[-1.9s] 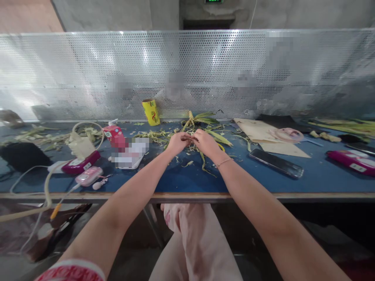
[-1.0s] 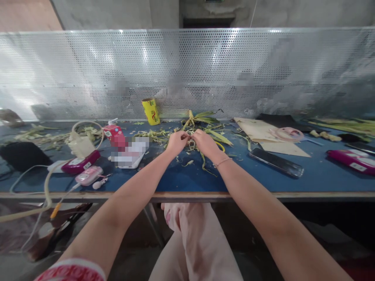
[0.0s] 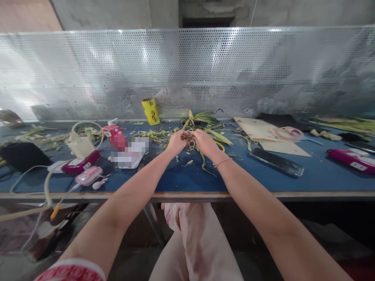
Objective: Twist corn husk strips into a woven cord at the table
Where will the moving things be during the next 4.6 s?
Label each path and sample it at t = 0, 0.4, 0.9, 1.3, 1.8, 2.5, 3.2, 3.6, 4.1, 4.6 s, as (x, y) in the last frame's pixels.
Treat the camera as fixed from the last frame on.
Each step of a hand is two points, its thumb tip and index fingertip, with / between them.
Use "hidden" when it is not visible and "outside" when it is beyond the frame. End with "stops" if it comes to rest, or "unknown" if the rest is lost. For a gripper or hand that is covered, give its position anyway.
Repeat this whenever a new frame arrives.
left hand: (191, 139)/(189, 137) (190, 137)/(189, 136) (189, 135)/(189, 135) (189, 134)/(189, 137) (191, 135)/(189, 138) (192, 137)/(189, 138) (192, 137)/(189, 134) (191, 138)/(188, 134) (190, 136)/(186, 131) (189, 134)/(183, 131)

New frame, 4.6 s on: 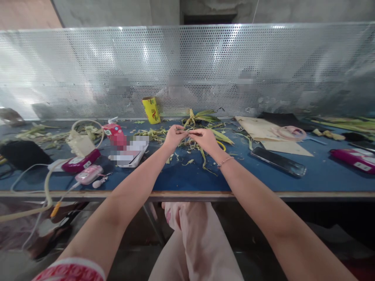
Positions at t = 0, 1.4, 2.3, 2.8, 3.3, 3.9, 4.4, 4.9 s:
left hand: (189, 133)/(183, 129) (190, 136)/(187, 132) (191, 136)/(187, 131) (193, 137)/(189, 131) (195, 140)/(191, 133) (195, 138)/(193, 135) (193, 136)/(192, 133) (193, 135)/(195, 133)
right hand: (189, 135)/(187, 134) (194, 139)/(186, 137) (195, 138)/(191, 135) (191, 136)/(191, 137) (192, 137)/(194, 141) (193, 132)/(195, 134) stops

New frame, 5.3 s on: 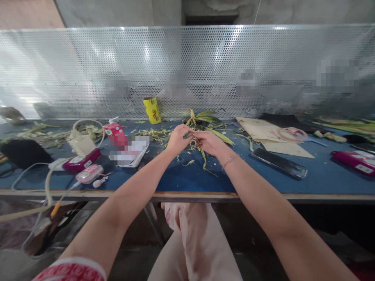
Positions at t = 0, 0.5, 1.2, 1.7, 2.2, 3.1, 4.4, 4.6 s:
twisted corn husk cord: (193, 137) (193, 138) (194, 137) (192, 137) (189, 136) (182, 132) (170, 124) (171, 125)
red-handled scissors: hidden hidden hidden hidden hidden (205, 145) (192, 136) (192, 136)
left hand: (193, 135)/(195, 133) (193, 135)/(195, 133) (192, 133)/(193, 133) (191, 133)/(191, 134) (187, 136)/(190, 136) (181, 130)/(180, 130) (169, 122)/(166, 121) (171, 124)/(169, 123)
right hand: (193, 135)/(193, 134) (194, 134)/(194, 134) (194, 133)/(195, 134) (194, 132)/(195, 134) (191, 136)/(190, 140) (203, 145)/(205, 145) (189, 144)/(197, 139) (188, 143)/(196, 138)

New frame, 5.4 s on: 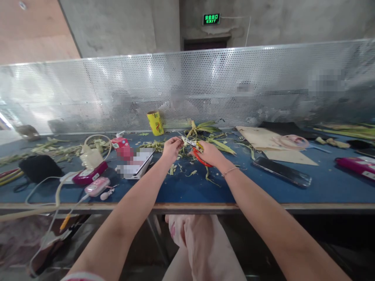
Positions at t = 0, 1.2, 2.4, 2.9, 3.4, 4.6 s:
twisted corn husk cord: (183, 140) (184, 140) (189, 143) (191, 146) stops
red-handled scissors: (197, 149) (198, 150) (211, 162) (211, 162) (211, 162) hidden
left hand: (183, 140)/(180, 141) (183, 138)/(180, 139) (189, 143)/(185, 141) (194, 148)/(188, 143) (193, 146)/(193, 145) (192, 145)/(189, 142)

